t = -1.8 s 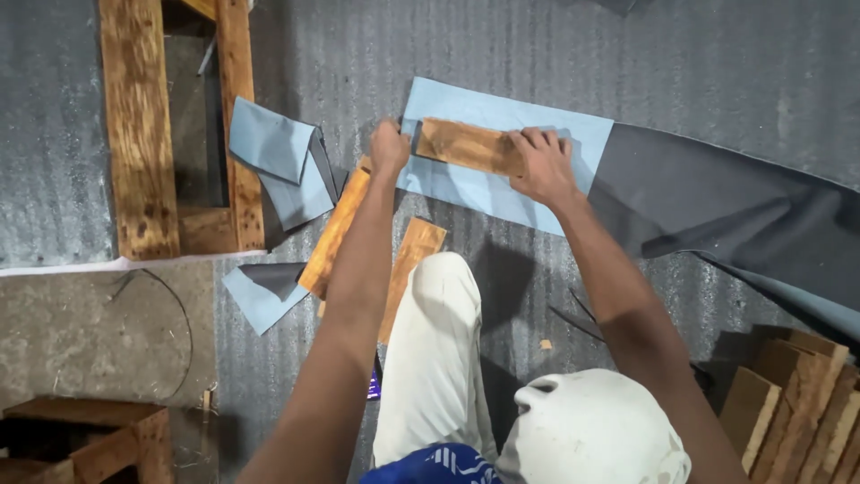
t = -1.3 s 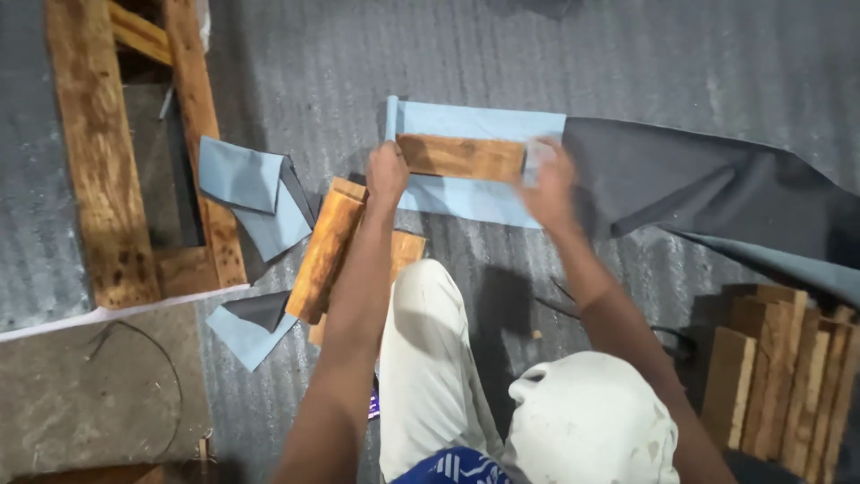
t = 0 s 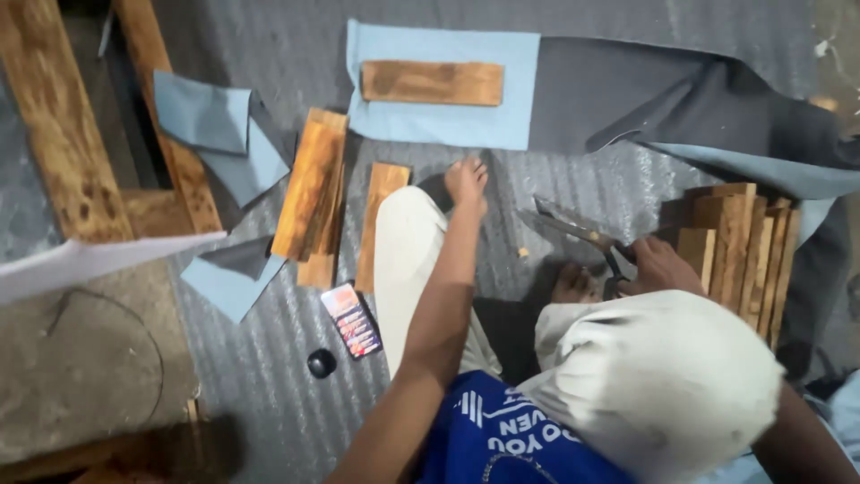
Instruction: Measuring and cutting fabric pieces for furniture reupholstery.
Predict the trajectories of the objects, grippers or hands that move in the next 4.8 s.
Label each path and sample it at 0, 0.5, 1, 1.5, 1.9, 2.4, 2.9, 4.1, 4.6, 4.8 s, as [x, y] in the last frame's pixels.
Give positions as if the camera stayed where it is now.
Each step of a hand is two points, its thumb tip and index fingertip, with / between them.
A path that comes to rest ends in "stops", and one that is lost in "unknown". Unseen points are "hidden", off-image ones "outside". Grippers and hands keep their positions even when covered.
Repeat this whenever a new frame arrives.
light blue fabric rectangle: [443, 87] [453, 83] [440, 90] [428, 97] [428, 96] [430, 96] [433, 97] [437, 105] stops
large black-handled scissors: [595, 239] [559, 234] [538, 209] [521, 199] [521, 200] [519, 200] [526, 194] [529, 183] stops
left hand: [475, 159]/[465, 157] [510, 124]/[514, 131] [510, 139]/[511, 144] [512, 147]/[511, 158] [513, 148]/[513, 161] [516, 149]/[516, 162] [519, 150]/[520, 163] [520, 156]/[516, 168] stops
right hand: [622, 286]/[632, 246] [577, 255]/[573, 266] [539, 226]/[532, 238] [519, 212]/[515, 223] [516, 212]/[519, 222] [509, 216]/[515, 222] [518, 206]/[520, 218] [516, 198]/[523, 209] [518, 195]/[523, 203] [522, 189]/[525, 199]

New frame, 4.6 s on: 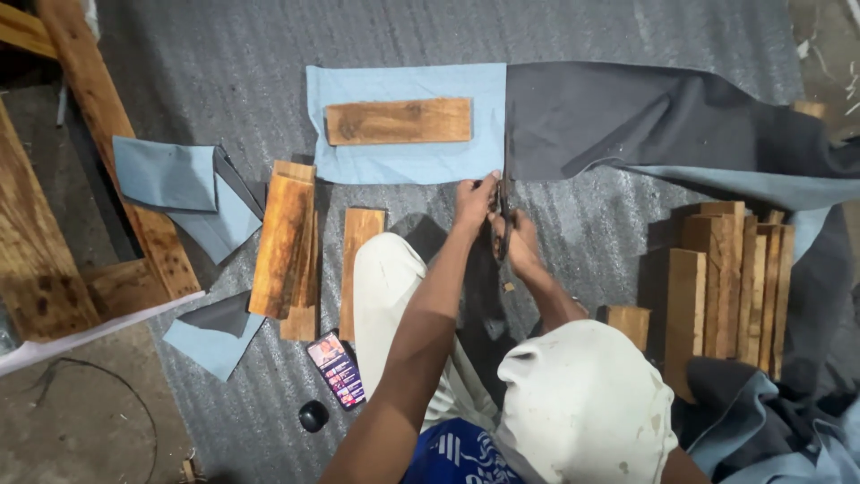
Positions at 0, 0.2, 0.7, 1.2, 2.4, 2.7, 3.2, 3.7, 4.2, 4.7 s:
long dark gray fabric with blue backing: [665, 125] [665, 125] [665, 125] [665, 125] [669, 108] [667, 109] [646, 106] [643, 100] [642, 104] [645, 110]
large black-handled scissors: [503, 199] [506, 194] [504, 187] [505, 184] [491, 160] [496, 161] [501, 152] [503, 143] [507, 132] [505, 121]
left hand: [497, 172]/[495, 185] [498, 172]/[496, 185] [498, 172]/[494, 186] [497, 175]/[498, 183] [562, 167]/[564, 159] [567, 161]/[572, 150] [564, 158]/[577, 140] [566, 151]/[577, 136] [569, 153]/[578, 137] [570, 160]/[578, 147]
right hand: [492, 213]/[500, 219] [496, 207]/[502, 215] [494, 200]/[498, 209] [492, 198]/[497, 207] [473, 179]/[486, 201] [477, 189]/[480, 183] [483, 187]/[492, 206] [482, 179]/[491, 191] [487, 166]/[500, 178] [474, 139]/[488, 154]

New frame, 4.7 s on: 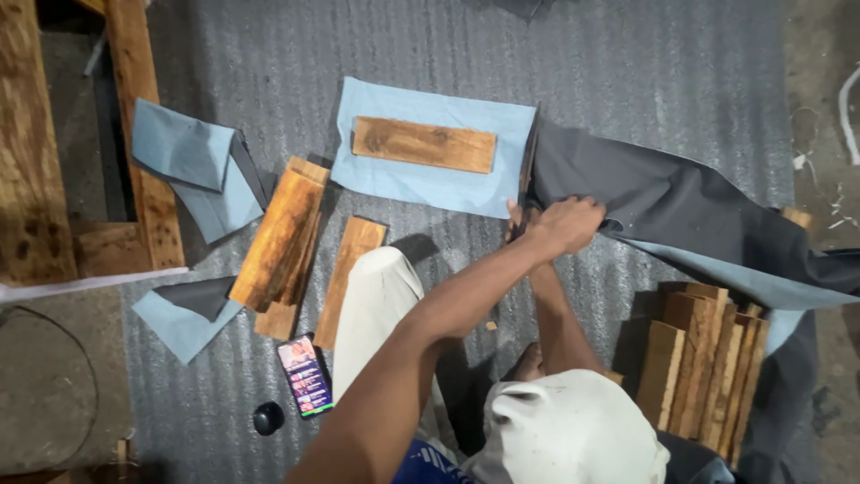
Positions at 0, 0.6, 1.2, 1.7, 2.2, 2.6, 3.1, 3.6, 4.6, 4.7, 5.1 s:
wooden template plank: [423, 145] [423, 145] [423, 145] [423, 145] [423, 145] [423, 145] [408, 121] [484, 150] [486, 191] [494, 192] [521, 187]
light blue fabric rectangle: [433, 149] [433, 149] [433, 149] [433, 149] [433, 149] [414, 129] [417, 126] [487, 153] [486, 200] [495, 201] [518, 195]
long dark gray fabric with blue backing: [679, 204] [665, 204] [654, 218] [664, 237] [720, 255] [737, 290] stops
large black-handled scissors: [527, 175] [526, 158] [534, 156] [532, 158] [639, 194] [605, 177] [608, 192] [619, 197] [619, 246] [623, 248] [666, 248]
left hand: [583, 226]/[592, 215] [579, 223]/[585, 215] [574, 233]/[578, 228] [591, 250]/[599, 249] [402, 120]/[398, 101] [322, 119]/[314, 111] [319, 118]/[313, 120] [390, 123]/[385, 113] [508, 218]/[525, 172] [519, 224]/[529, 172] [558, 207]/[547, 155]
right hand: [498, 187]/[508, 204] [505, 183]/[515, 198] [514, 177]/[521, 195] [515, 176]/[520, 194] [610, 222]/[641, 224] [567, 201]/[599, 189] [497, 127]/[508, 122] [610, 248]/[624, 240] [634, 269]/[624, 272] [627, 274]/[616, 278] [624, 289]/[628, 293]

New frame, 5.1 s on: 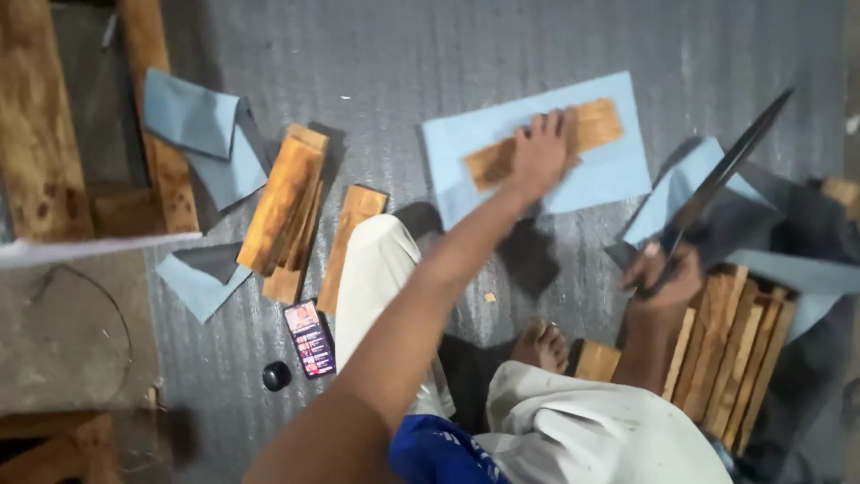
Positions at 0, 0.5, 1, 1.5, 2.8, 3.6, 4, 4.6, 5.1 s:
wooden template plank: [543, 144] [572, 110] [551, 129] [559, 140] [576, 144] stops
light blue fabric rectangle: [537, 151] [564, 128] [558, 144] [572, 168] [566, 164] [562, 156] [555, 150] [570, 155] [569, 150]
large black-handled scissors: [699, 204] [520, 258] [522, 296] [505, 285] [486, 252] [482, 251] [490, 250] [494, 247] [491, 239]
left hand: [582, 164]/[571, 108] [454, 128]/[431, 91] [532, 162]/[545, 112] [490, 155]/[490, 117] [548, 215]/[553, 195] [557, 208]/[557, 184] [564, 210]/[562, 189] [549, 230]/[551, 211] [549, 223]/[557, 199]
right hand: [647, 248]/[651, 252] [574, 309]/[586, 306] [584, 336]/[610, 330] [519, 334]/[544, 315] [485, 301]/[516, 283] [497, 317]/[530, 299] [528, 315]/[557, 306] [501, 310]/[534, 295] [494, 311]/[532, 288]

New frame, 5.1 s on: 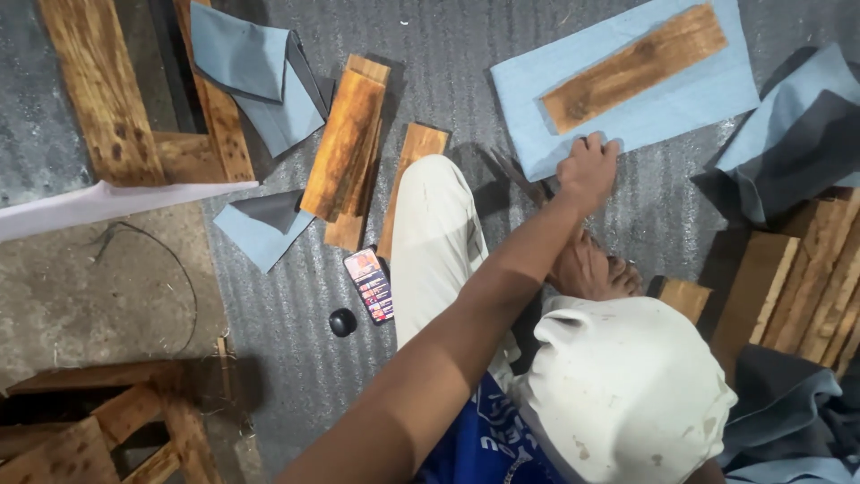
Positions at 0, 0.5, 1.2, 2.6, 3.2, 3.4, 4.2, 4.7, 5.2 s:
wooden template plank: [634, 69] [634, 69] [634, 69] [634, 69] [634, 69] [634, 69] [608, 97] [540, 57] [523, 44]
light blue fabric rectangle: [625, 81] [630, 73] [628, 75] [632, 71] [631, 68] [633, 69] [584, 117] [547, 82] [523, 77]
large black-handled scissors: [537, 192] [537, 181] [537, 181] [535, 173] [520, 168] [517, 169] [521, 245] [534, 218] [551, 185]
left hand: [602, 173]/[611, 146] [597, 173]/[613, 139] [595, 174]/[616, 141] [605, 176]/[619, 136] [605, 164]/[621, 129] [610, 171]/[618, 139] [599, 58]/[597, 18] [521, 5]/[509, 3] [552, 72]/[545, 18]
right hand: [542, 266]/[583, 241] [561, 271]/[591, 254] [574, 262]/[619, 252] [610, 326]/[648, 299] [587, 346]/[618, 313] [515, 288]/[543, 253] [517, 273]/[541, 244] [540, 268]/[565, 241] [572, 233]/[590, 195]

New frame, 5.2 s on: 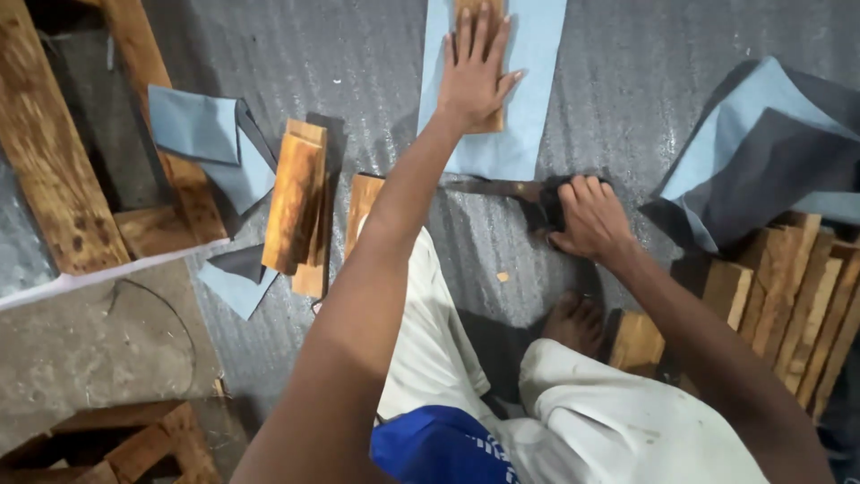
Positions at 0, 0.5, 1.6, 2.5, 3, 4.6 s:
light blue fabric rectangle: [490, 83] [495, 94] [497, 99] [496, 101] [495, 103] [506, 101]
large black-handled scissors: [527, 191] [535, 188] [531, 193] [531, 192] [521, 192] [482, 170]
left hand: [519, 75]/[505, 22] [523, 75]/[513, 22] [549, 119]/[566, 67] [546, 117]/[565, 66] [547, 116]/[565, 64] [561, 95]/[575, 45]
right hand: [551, 237]/[566, 198] [571, 227]/[579, 192] [558, 236]/[572, 197] [569, 237]/[579, 207] [556, 233]/[563, 200] [495, 205]/[506, 167]

